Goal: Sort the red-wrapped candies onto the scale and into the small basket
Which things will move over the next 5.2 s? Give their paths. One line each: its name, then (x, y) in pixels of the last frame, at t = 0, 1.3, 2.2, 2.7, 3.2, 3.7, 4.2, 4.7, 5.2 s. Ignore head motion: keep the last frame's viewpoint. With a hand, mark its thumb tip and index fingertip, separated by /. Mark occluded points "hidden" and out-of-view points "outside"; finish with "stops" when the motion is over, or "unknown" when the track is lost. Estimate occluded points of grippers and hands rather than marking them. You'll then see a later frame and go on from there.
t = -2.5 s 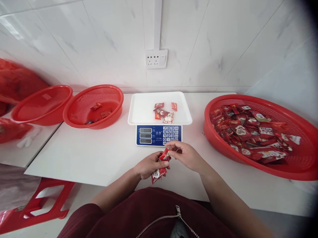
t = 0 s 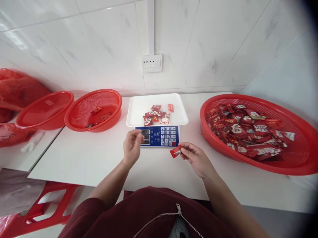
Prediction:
red and white patterned candy packet: hidden hidden (262, 125) (255, 128) (250, 135) (265, 132) (245, 141) (245, 141) hidden
left hand: (143, 134)/(142, 132) (171, 167)/(173, 165) (169, 165)/(170, 165) (168, 166)/(172, 168) (168, 167)/(174, 168) (169, 164)/(171, 166) stops
right hand: (181, 148)/(180, 147) (253, 154)/(239, 143) (249, 123)/(249, 119) (244, 123)/(244, 125) (242, 132)/(242, 127) (269, 124)/(261, 118) (262, 125)/(270, 117) (264, 116)/(258, 110) unknown

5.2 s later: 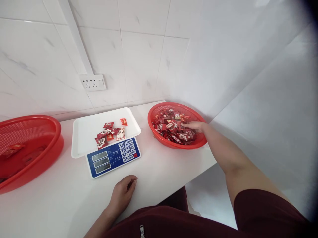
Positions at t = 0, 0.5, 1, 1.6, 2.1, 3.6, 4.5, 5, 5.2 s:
narrow red candy with white label: hidden hidden hidden hidden hidden (135, 181) (171, 135) hidden hidden
left hand: (135, 181)/(137, 180) (135, 182)/(138, 181) (134, 182)/(138, 180) (135, 182)/(138, 181) (134, 182)/(137, 180) (129, 179)/(130, 183) (135, 176)/(136, 173) (136, 177)/(139, 177) (136, 177)/(140, 177)

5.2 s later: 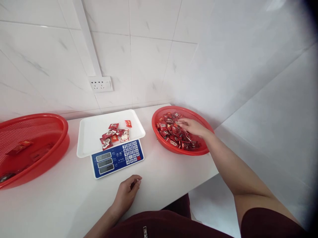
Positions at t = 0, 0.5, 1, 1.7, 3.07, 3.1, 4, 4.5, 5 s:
orange-red candy: hidden hidden (158, 127) (122, 135) (122, 135) (122, 135) hidden hidden hidden
left hand: (139, 181)/(143, 180) (140, 182)/(142, 182) (141, 183)/(145, 182) (140, 186)/(146, 182) (140, 183)/(145, 185) (140, 183)/(145, 185) (136, 133)/(135, 124) (122, 135)/(120, 127) (127, 137)/(126, 129)
right hand: (179, 124)/(176, 122) (175, 130)/(175, 130) (156, 130)/(156, 131) (137, 150)/(134, 148) (138, 173)/(141, 183) (139, 173)/(142, 182) (138, 177)/(139, 183) stops

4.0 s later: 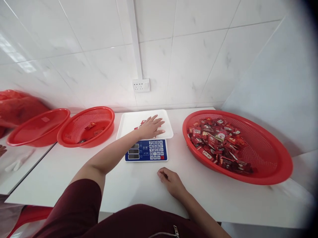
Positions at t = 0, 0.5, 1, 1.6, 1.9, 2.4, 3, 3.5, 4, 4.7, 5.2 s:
dark red candy packet with white lettering: (138, 135) (138, 135) (138, 135) (138, 135) (138, 135) (138, 135) (138, 135) (138, 135) (138, 135) (131, 130) hidden
small bunch of red candies: hidden hidden (148, 128) (147, 126) (148, 127) (140, 115) (104, 111) hidden hidden (94, 140) (94, 140)
white candy packet with red print: (153, 134) (153, 134) (153, 134) (151, 129) (149, 125) (147, 121) (143, 124) stops
small red plastic basket: (39, 128) (39, 128) (39, 128) (39, 128) (39, 128) (39, 128) (39, 128) (87, 123) (91, 130) stops
left hand: (164, 132)/(164, 123) (150, 131)/(151, 123) (155, 133)/(155, 127) (152, 131)/(152, 122) (152, 131)/(151, 126) (144, 115)/(143, 117) (109, 109)/(109, 111) (105, 118)/(102, 122) (126, 123)/(126, 122) (128, 129)/(130, 132) (139, 131)/(142, 130)

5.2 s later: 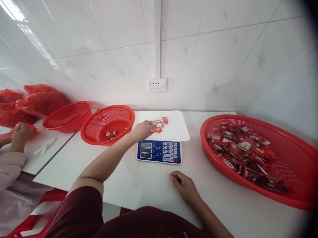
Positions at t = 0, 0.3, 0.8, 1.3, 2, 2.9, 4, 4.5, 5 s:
left hand: (153, 131)/(156, 129) (158, 130)/(161, 132) (145, 122)/(143, 121) (158, 125)/(158, 120) (156, 121)/(163, 119) (148, 150)/(149, 149) (169, 176)/(172, 181) stops
right hand: (171, 177)/(170, 180) (171, 177)/(170, 181) (171, 176)/(170, 181) (171, 176)/(170, 180) (171, 177)/(170, 180) (183, 173)/(179, 172) (236, 154)/(224, 144) unknown

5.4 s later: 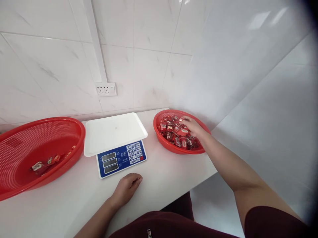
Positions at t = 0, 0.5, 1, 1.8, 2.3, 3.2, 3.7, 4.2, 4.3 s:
handful of red-wrapped candies: (184, 122) (159, 141) (133, 175) (135, 177) (135, 179) (134, 177) (136, 179) (137, 180) (138, 181)
oblong dark red candy packet: hidden hidden hidden (138, 163) (119, 133) stops
left hand: (140, 179)/(145, 181) (139, 168)/(146, 159) (126, 162)/(136, 157) (129, 165)/(135, 164) (130, 167)/(136, 165) (130, 166)/(139, 161) (134, 168)/(141, 163) (132, 165)/(143, 165) (133, 166)/(144, 168)
right hand: (179, 122)/(180, 121) (153, 134)/(154, 133) (131, 191)/(123, 174) (139, 161)/(135, 158) (128, 144)/(127, 132) (141, 169)/(134, 166) (142, 169)/(134, 168) (137, 169)/(137, 171) (137, 168)/(135, 170)

